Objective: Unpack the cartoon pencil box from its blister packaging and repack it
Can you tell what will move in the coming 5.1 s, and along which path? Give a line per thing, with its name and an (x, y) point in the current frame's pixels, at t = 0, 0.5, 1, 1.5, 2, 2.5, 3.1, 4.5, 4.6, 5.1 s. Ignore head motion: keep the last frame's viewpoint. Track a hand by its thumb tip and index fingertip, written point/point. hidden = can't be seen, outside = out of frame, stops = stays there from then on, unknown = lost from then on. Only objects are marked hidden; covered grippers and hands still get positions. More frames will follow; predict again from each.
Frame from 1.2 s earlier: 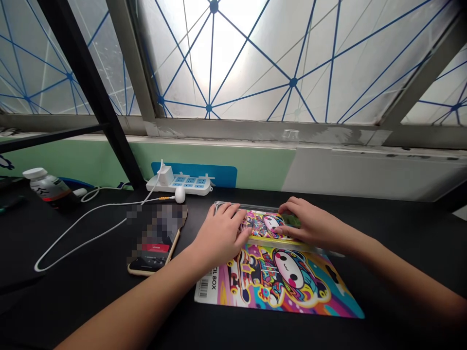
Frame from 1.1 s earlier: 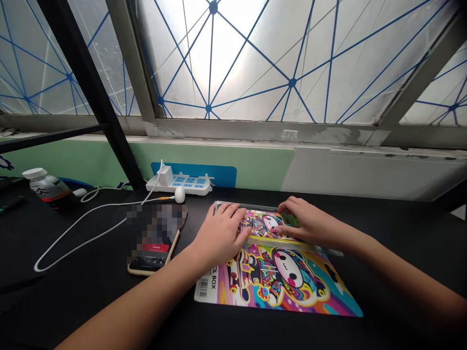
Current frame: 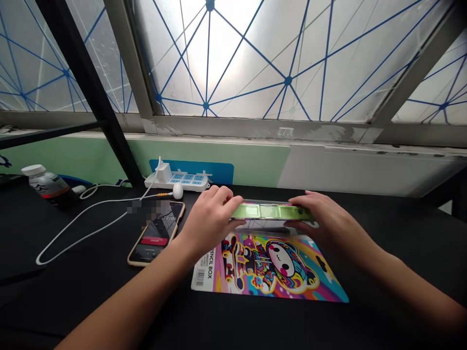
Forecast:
green cartoon pencil box: (267, 212) (268, 270) (275, 270) (286, 282) (288, 273) (277, 269) (269, 270) (275, 264) (277, 266) (278, 226)
left hand: (242, 218)/(239, 202) (225, 293)/(244, 265) (220, 282)/(218, 232) (225, 292)/(214, 233) (227, 283)/(224, 256) (223, 271)/(222, 237) (226, 289)/(214, 229) (209, 279)/(216, 238) (213, 285)/(215, 235) (245, 245)/(231, 197)
right hand: (290, 222)/(287, 208) (314, 305)/(304, 284) (325, 286)/(309, 258) (339, 259)/(327, 251) (330, 283)/(326, 253) (315, 260)/(312, 247) (264, 249)/(268, 249) (341, 279)/(321, 251) (335, 275)/(319, 244) (329, 246)/(321, 217)

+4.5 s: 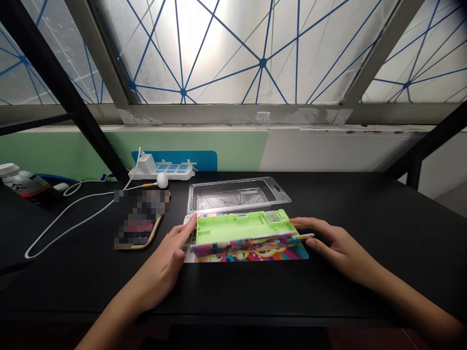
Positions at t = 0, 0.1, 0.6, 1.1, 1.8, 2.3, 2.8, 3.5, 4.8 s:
green cartoon pencil box: (247, 233) (248, 234) (249, 201) (237, 194) (225, 193) (221, 193) (225, 210) (226, 211) (247, 214)
printed cardboard backing card: (246, 254) (246, 254) (246, 254) (246, 254) (241, 236) (261, 254) (286, 236) (315, 215) (308, 219)
clear plastic blister tray: (238, 194) (238, 194) (238, 194) (238, 194) (232, 192) (228, 191) (230, 210) (233, 209) (245, 211)
left hand: (185, 248)/(197, 217) (188, 252)/(196, 215) (220, 220)/(205, 178) (218, 203)/(208, 186) (220, 200)/(210, 191) (219, 199)/(215, 188) (225, 209)/(218, 206) (225, 214)/(218, 208) (212, 186)/(220, 182)
right hand: (303, 241)/(290, 221) (299, 238)/(289, 216) (295, 215)/(290, 191) (269, 201)/(264, 187) (255, 250)/(247, 221) (261, 222)/(272, 222) unknown

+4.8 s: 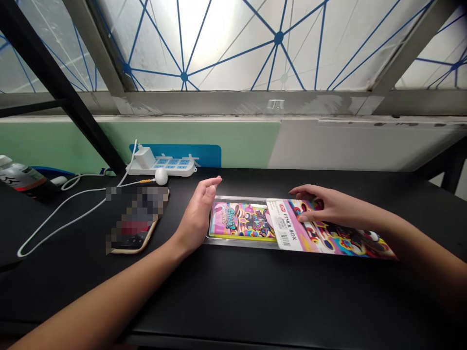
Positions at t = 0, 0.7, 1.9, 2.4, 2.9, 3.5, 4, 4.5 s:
green cartoon pencil box: (255, 221) hidden (251, 194) (254, 208) (256, 208) (257, 203) (257, 206) (245, 205)
printed cardboard backing card: (328, 228) (268, 220) (250, 207) (253, 227) (257, 225) (263, 183) (258, 195) (258, 205)
clear plastic blister tray: (255, 224) hidden (253, 194) (258, 210) (261, 209) (261, 201) (260, 207) (246, 206)
left hand: (214, 186)/(223, 181) (207, 189)/(207, 174) (184, 170)/(202, 182) (218, 191)/(218, 188) (225, 223)/(235, 193) (224, 197)/(212, 163) (227, 207)/(223, 198) (231, 229)/(236, 200)
right hand: (297, 216)/(288, 195) (254, 204)/(256, 193) (302, 211)/(315, 210) (306, 231)/(284, 211) (294, 221)/(288, 190) (303, 208)/(310, 184) (302, 218)/(296, 198) (280, 235)/(265, 205)

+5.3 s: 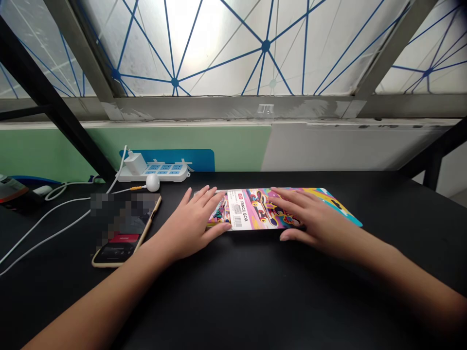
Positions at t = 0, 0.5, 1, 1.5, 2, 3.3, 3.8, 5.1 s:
green cartoon pencil box: (221, 210) (236, 211) (240, 207) (245, 201) (251, 202) (250, 209) (251, 211) (238, 199)
printed cardboard backing card: (288, 208) (306, 210) (358, 219) (296, 280) (252, 254) (247, 253) stops
clear plastic blister tray: (219, 210) (235, 213) (250, 215) (259, 212) (261, 200) stops
left hand: (230, 225)/(226, 195) (243, 231)/(233, 197) (230, 216)/(222, 199) (234, 206)/(229, 198) (235, 207)/(234, 194) (239, 212)/(235, 196) (239, 216)/(235, 195) (191, 169)/(198, 177)
right hand: (278, 232)/(267, 199) (273, 230)/(257, 208) (336, 220)/(306, 202) (270, 321)/(235, 288) (215, 312)/(203, 258) (271, 198)/(269, 199) (272, 222)/(266, 197) (273, 200)/(268, 188)

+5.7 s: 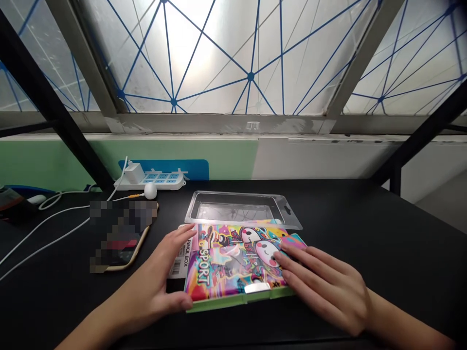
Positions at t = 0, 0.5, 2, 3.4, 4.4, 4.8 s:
green cartoon pencil box: (241, 272) (250, 249) (262, 256) (258, 241) (249, 246) (249, 243)
left hand: (195, 310)/(199, 232) (216, 271)/(216, 226) (214, 263)/(213, 234) (213, 270)/(209, 222) (205, 270)/(206, 214) (208, 267)/(212, 227)
right hand: (304, 289)/(279, 281) (285, 273)/(273, 238) (303, 264)/(291, 236) (300, 258)/(289, 216) (240, 232)/(245, 230) (243, 228)/(246, 221)

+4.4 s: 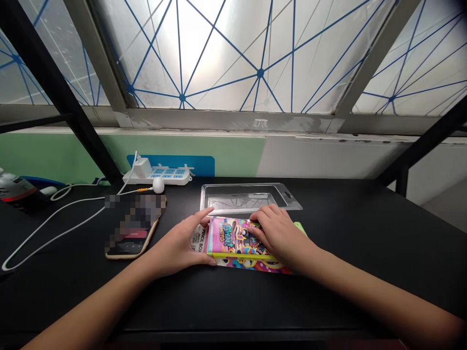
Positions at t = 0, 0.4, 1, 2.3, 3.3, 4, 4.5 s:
green cartoon pencil box: (255, 240) (257, 237) (255, 244) (262, 232) (246, 197) (224, 195) (224, 209)
printed cardboard backing card: (252, 262) (252, 262) (252, 262) (252, 262) (247, 245) (255, 248) (301, 228)
clear plastic blister tray: (250, 197) (250, 197) (250, 197) (250, 197) (252, 197) (228, 195) (228, 207)
left hand: (214, 261)/(214, 208) (217, 258)/(220, 221) (212, 254)/(215, 217) (215, 248)/(215, 210) (241, 217)/(237, 192) (227, 206)/(224, 191) (227, 205)/(221, 204)
right hand: (248, 227)/(252, 225) (252, 222)/(254, 215) (329, 312)/(291, 262) (309, 244)/(300, 216) (263, 248)/(252, 227) (261, 232)/(267, 229) (291, 209)/(302, 216)

